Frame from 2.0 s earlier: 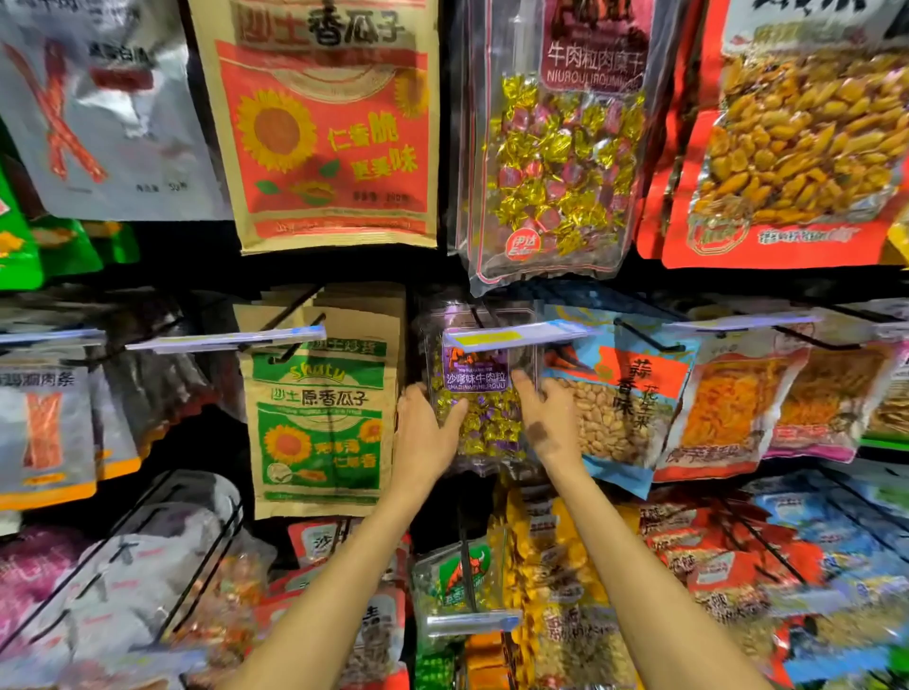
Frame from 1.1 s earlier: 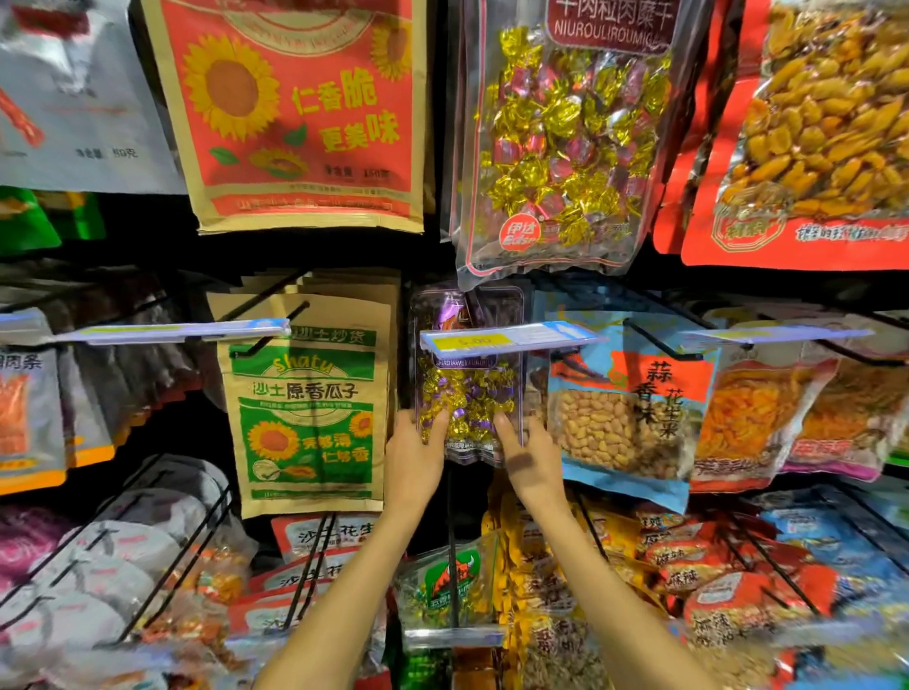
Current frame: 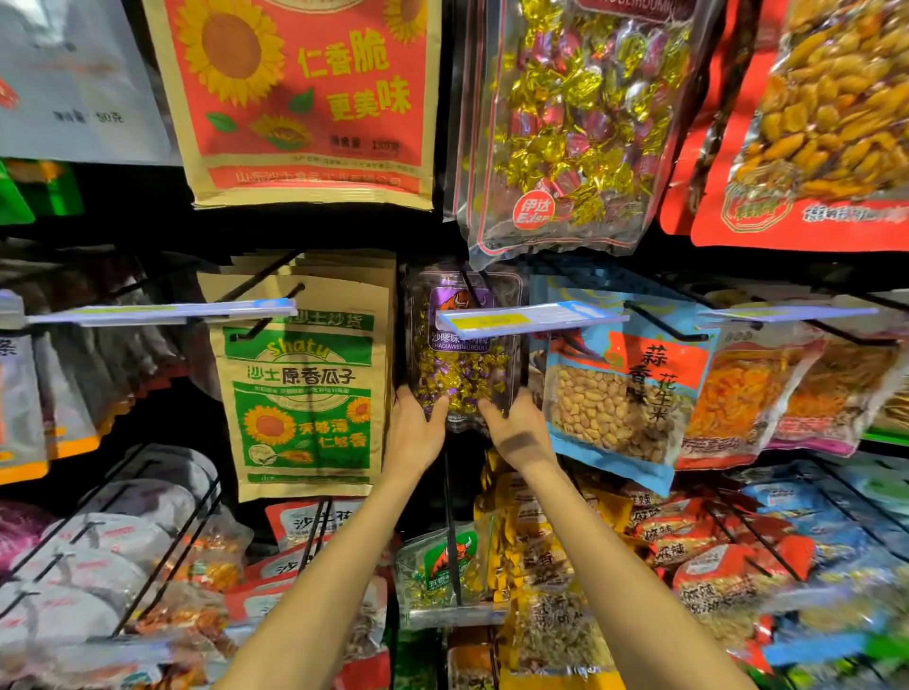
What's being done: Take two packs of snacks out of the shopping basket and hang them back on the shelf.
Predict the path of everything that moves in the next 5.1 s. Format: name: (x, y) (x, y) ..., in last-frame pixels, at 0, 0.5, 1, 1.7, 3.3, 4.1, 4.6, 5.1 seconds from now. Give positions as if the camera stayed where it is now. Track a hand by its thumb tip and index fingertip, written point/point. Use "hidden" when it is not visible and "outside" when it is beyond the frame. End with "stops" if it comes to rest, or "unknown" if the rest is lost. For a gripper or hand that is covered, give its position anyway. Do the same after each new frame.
blue garlic peanut pack: (622, 387) (622, 387) (622, 387) (622, 387) (590, 378) (584, 370) stops
left hand: (445, 396)/(403, 385) (443, 457)/(419, 428) (461, 524)/(428, 487) (563, 472)/(530, 430) (542, 327)/(551, 351) (569, 369)/(525, 368) (563, 397)/(526, 395) (555, 412)/(526, 410)
right hand: (480, 398)/(515, 390) (496, 481)/(511, 455) (537, 545)/(536, 495) (694, 471)/(702, 418) (626, 344)/(630, 364) (617, 389)/(626, 383) (626, 402)/(624, 385) (608, 422)/(623, 406)

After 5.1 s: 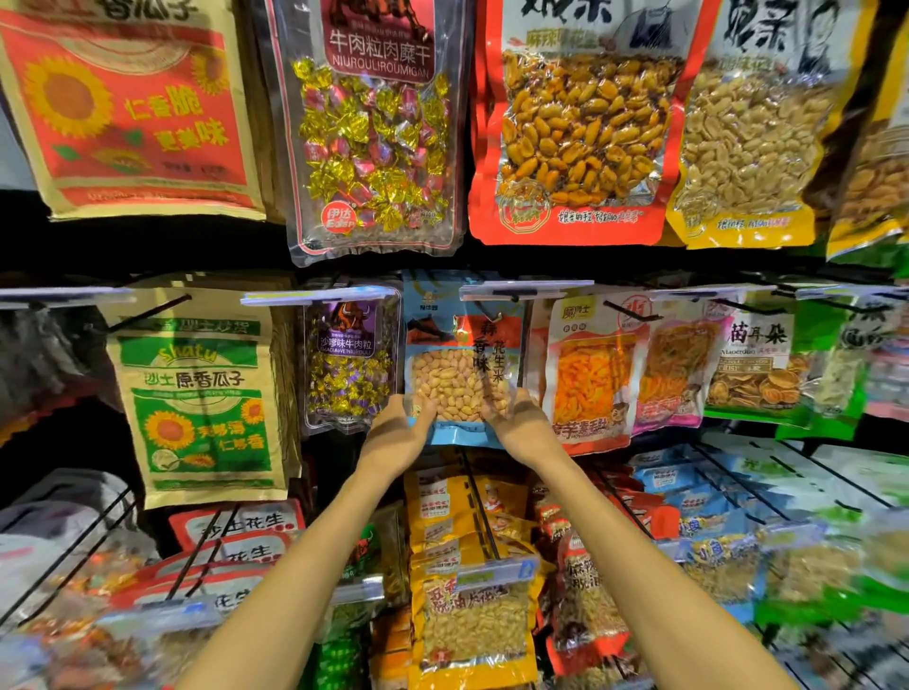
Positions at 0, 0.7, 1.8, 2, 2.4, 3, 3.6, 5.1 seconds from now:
left hand: (433, 402)/(415, 404) (434, 444)/(413, 413) (581, 434)/(545, 402) (574, 413)/(535, 379) (578, 333)/(525, 333) (555, 319)/(534, 345) (582, 372)/(538, 386) (573, 388)/(545, 398)
right hand: (483, 409)/(503, 397) (503, 463)/(520, 427) (664, 446)/(666, 401) (667, 430)/(676, 403) (651, 361)/(659, 366) (637, 315)/(656, 351) (612, 415)/(604, 402) (598, 398)/(608, 398)

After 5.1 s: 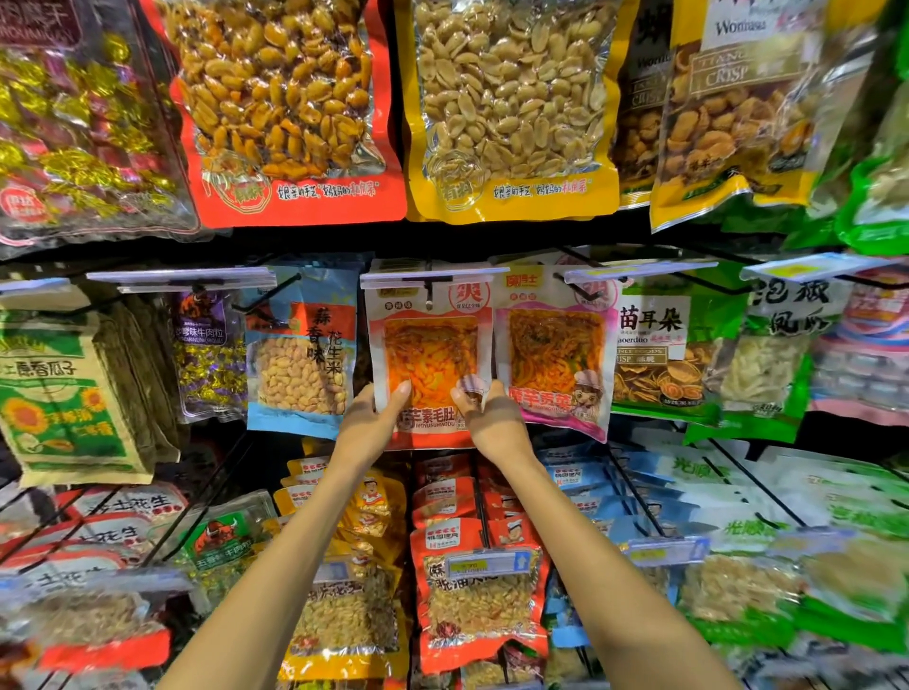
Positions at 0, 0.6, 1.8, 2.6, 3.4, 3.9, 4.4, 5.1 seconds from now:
pink and white konjac snack pack: (557, 346) (557, 346) (558, 345) (558, 361) (545, 342) (542, 343) (540, 343) (541, 335)
left hand: (410, 380)/(401, 389) (395, 435)/(372, 413) (540, 379)/(516, 353) (511, 333)/(499, 353) (516, 383)/(512, 411) (525, 381)/(518, 411) (500, 406)/(486, 422) (537, 465)/(509, 434)
right hand: (456, 391)/(482, 391) (466, 430)/(502, 412) (607, 371)/(620, 368) (594, 338)/(595, 353) (569, 380)/(590, 409) (576, 400)/(588, 399) (584, 408)/(593, 416) (643, 465)/(651, 427)

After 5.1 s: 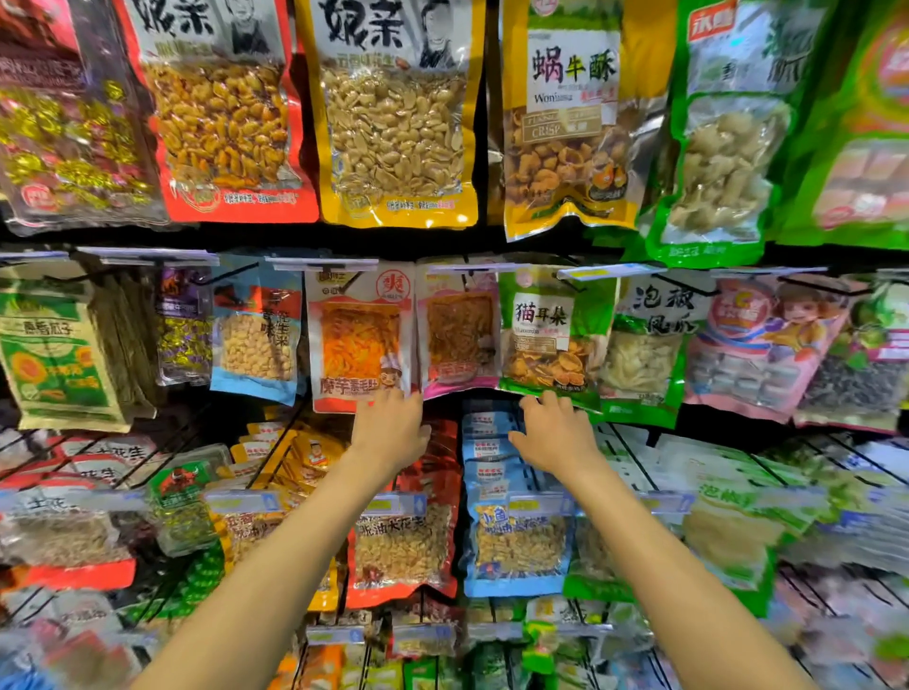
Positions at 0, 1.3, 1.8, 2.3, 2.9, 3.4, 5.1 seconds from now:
green cat-ear crisps pack: (551, 337) (558, 337) (545, 334) (533, 331) (528, 323) (529, 321) (513, 323)
left hand: (429, 423)/(413, 399) (539, 314)/(499, 332) unknown
right hand: (513, 427)/(530, 400) (576, 366)/(594, 357) unknown

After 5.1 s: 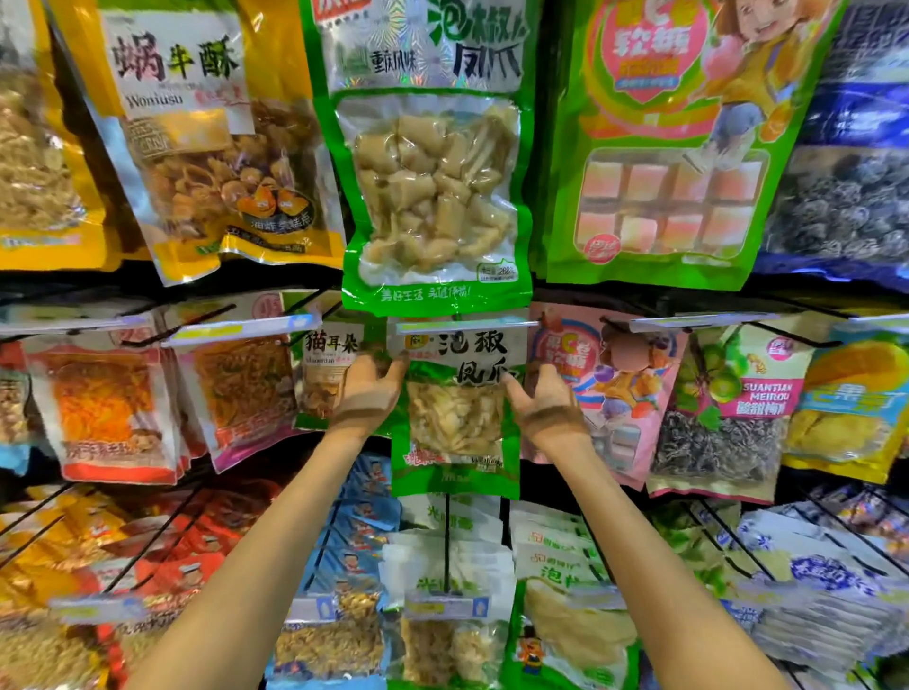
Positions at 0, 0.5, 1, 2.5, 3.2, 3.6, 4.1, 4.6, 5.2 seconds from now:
right hand: (506, 375)/(531, 385) (498, 369)/(497, 382) (484, 371)/(494, 390) (481, 421)/(519, 416) (563, 477)/(576, 434) (625, 485)/(631, 431) (670, 464)/(677, 424) (624, 397)/(653, 422) (636, 374)/(652, 405)

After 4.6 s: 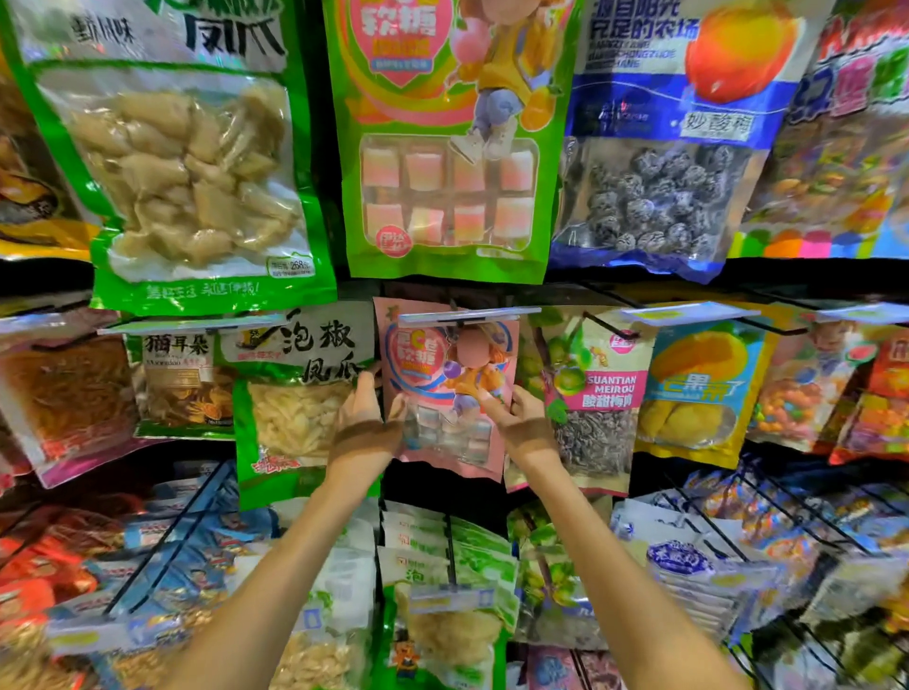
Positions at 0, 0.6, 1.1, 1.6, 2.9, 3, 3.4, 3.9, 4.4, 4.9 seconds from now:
pink gummy candy pack: (449, 387) (451, 390) (446, 380) (445, 371) stops
left hand: (399, 395)/(378, 385) (415, 383)/(409, 404) (406, 394)/(396, 394) (412, 408)/(394, 419) (417, 484)/(397, 452) (418, 493)/(396, 458) (453, 524)/(426, 484) (522, 472)/(489, 466) (526, 354)/(485, 354) (529, 325)/(519, 323)
right hand: (473, 393)/(499, 417) (490, 369)/(501, 400) (473, 399)/(489, 397) (479, 412)/(497, 406) (481, 495)/(487, 460) (483, 505)/(487, 470) (523, 517)/(524, 477) (621, 466)/(624, 432) (631, 368)/(651, 363) (604, 322)/(606, 353)

